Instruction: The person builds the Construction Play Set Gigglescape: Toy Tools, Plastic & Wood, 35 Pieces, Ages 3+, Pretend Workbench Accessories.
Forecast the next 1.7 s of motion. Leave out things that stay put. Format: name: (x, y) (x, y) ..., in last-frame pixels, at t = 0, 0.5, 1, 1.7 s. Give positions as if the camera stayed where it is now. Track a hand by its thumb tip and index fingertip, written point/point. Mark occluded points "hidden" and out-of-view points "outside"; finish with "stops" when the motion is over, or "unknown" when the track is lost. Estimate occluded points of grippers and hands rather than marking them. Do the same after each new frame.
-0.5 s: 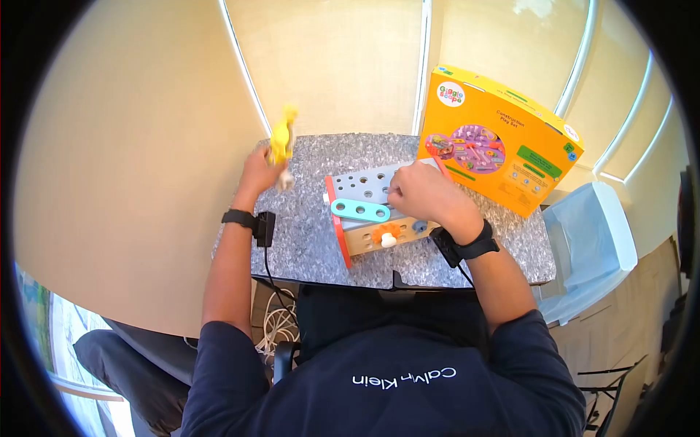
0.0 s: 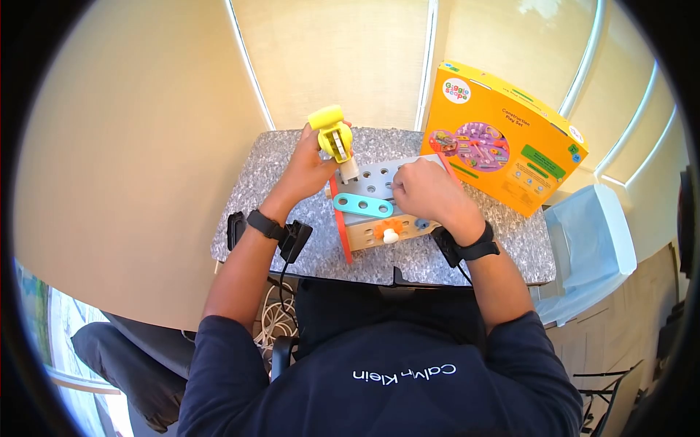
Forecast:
yellow toy drill: (335, 140) (351, 157) (354, 170) (351, 174)
left hand: (345, 150)/(347, 124) (344, 166)/(353, 131) (353, 175)/(358, 136) (333, 167)/(360, 137)
right hand: (402, 187)/(408, 188) (403, 186)/(407, 189) (401, 183)/(375, 156) (395, 225)/(362, 196)

